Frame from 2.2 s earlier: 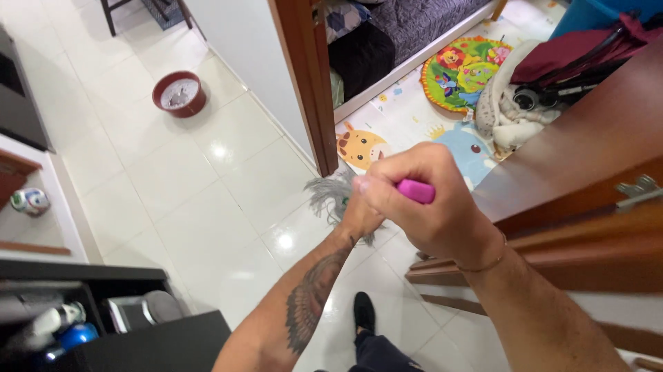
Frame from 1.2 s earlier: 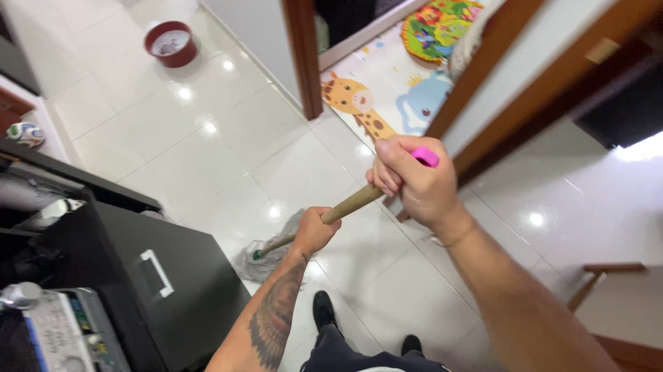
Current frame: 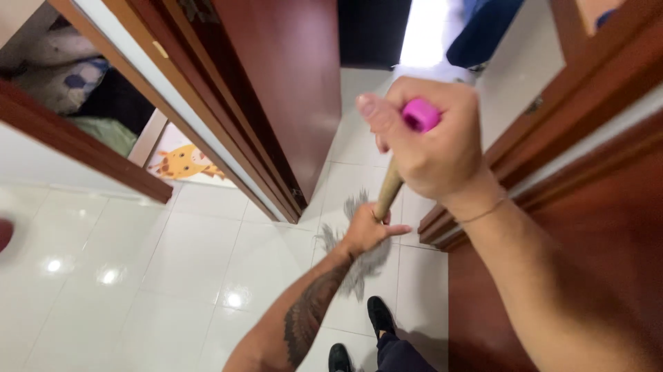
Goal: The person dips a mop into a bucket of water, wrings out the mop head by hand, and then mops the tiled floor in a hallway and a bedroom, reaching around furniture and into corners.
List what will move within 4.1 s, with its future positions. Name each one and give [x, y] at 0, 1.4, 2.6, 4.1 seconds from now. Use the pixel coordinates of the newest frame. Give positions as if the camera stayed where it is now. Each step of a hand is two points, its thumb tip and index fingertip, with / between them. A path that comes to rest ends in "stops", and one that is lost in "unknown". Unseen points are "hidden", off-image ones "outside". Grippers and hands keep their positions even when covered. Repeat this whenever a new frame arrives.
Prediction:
string mop with pink-tipped wooden handle: [379, 215] [465, 128] [408, 14] [441, 111]
left hand: [404, 226]/[386, 226] [474, 139]/[470, 138] [411, 33]/[406, 41] [454, 131]/[443, 142]
right hand: [366, 99]/[384, 140] [473, 62]/[498, 86] outside outside/[503, 28]

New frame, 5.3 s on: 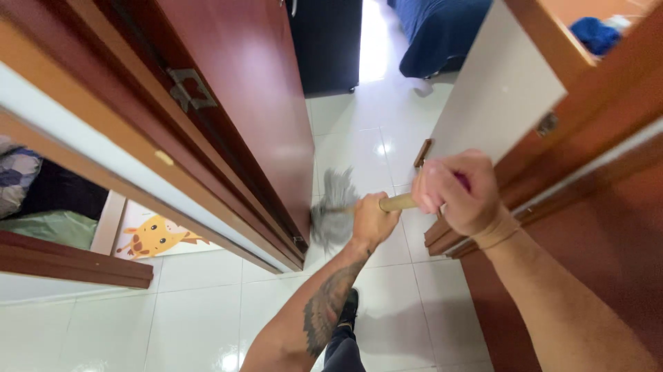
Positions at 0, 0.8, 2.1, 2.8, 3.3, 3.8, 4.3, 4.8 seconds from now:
string mop with pink-tipped wooden handle: [381, 206] [406, 205] [403, 34] [402, 6] outside outside outside outside
left hand: [397, 203]/[389, 208] [425, 199]/[421, 201] [411, 68]/[410, 64] [401, 45]/[405, 37] [448, 17]/[449, 17] [495, 6]/[499, 10] [416, 48]/[412, 49] [439, 63]/[434, 60]
right hand: [431, 164]/[447, 202] [430, 177]/[427, 203] [407, 21]/[413, 33] outside/[405, 0] outside outside outside outside

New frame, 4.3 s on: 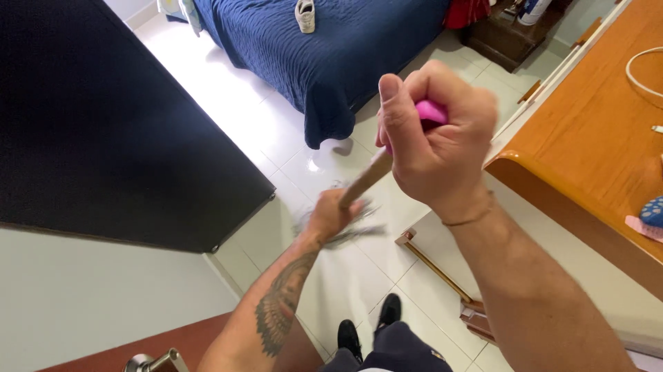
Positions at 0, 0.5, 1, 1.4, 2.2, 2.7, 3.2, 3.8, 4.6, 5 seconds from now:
string mop with pink-tipped wooden handle: [345, 203] [392, 186] [398, 113] [371, 84] [397, 41] [444, 2] outside outside outside outside
left hand: [359, 205]/[353, 205] [397, 206]/[387, 202] [421, 139]/[422, 135] [381, 116]/[382, 113] [422, 91]/[412, 96] [458, 44]/[444, 53] [468, 26]/[471, 12] [457, 16]/[465, 9] [470, 64]/[456, 62] [496, 48]/[479, 55]
right hand: [387, 86]/[397, 122] [475, 46]/[488, 112] [346, 62]/[375, 87] [374, 43]/[372, 59] outside outside outside outside outside outside

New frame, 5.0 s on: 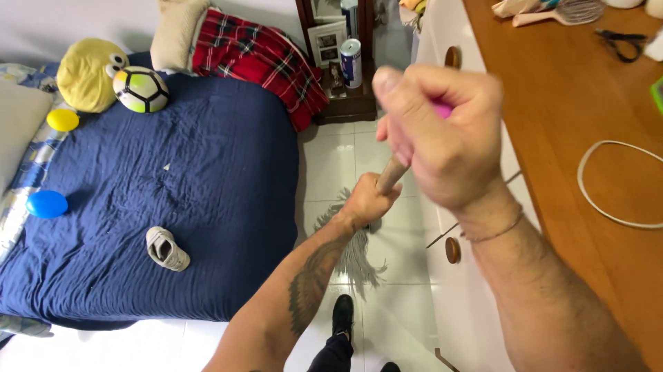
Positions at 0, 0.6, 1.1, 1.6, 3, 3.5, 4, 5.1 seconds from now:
string mop with pink-tipped wooden handle: [381, 189] [359, 86] [323, 109] [352, 157] [412, 69] outside [396, 11] [400, 172]
left hand: [398, 187]/[387, 201] [382, 107]/[385, 108] [357, 103]/[359, 99] [381, 165]/[371, 169] [430, 92]/[430, 92] [424, 33]/[422, 37] [416, 30]/[417, 30] [424, 198]/[422, 191]
right hand: [388, 78]/[411, 144] outside/[357, 4] [283, 44]/[303, 64] [312, 48]/[328, 90] [423, 3]/[417, 21] outside outside [365, 24]/[378, 69]

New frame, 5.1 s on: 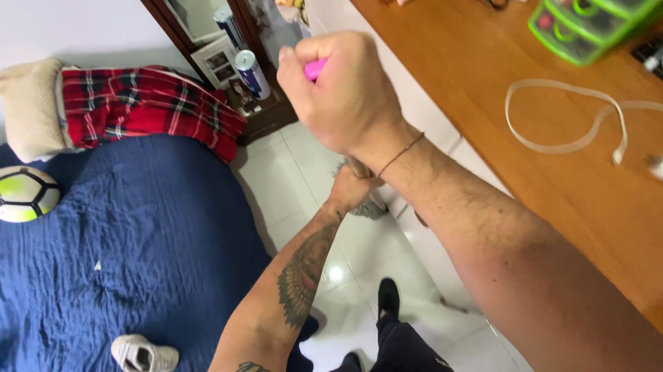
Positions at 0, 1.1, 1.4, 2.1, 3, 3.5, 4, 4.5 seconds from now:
string mop with pink-tipped wooden handle: [357, 170] [268, 281] [318, 302] outside outside outside outside outside
left hand: [382, 180]/[377, 173] [284, 245]/[286, 242] [319, 255]/[319, 258] outside outside outside outside outside
right hand: [282, 55]/[311, 93] [221, 324]/[262, 336] [275, 312]/[327, 328] outside outside unknown

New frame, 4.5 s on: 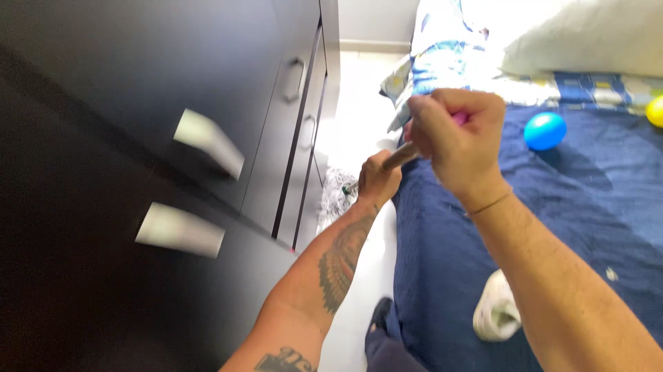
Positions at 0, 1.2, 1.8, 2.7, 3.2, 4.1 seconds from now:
string mop with pink-tipped wooden handle: [387, 164] outside outside [416, 11] [433, 96] [394, 135]
left hand: [395, 160]/[393, 167] [404, 10]/[400, 9] outside [429, 42]/[420, 46] [443, 123]/[427, 131] [405, 137]/[412, 135]
right hand: [416, 103]/[426, 141] outside outside outside outside [389, 114]/[409, 139]

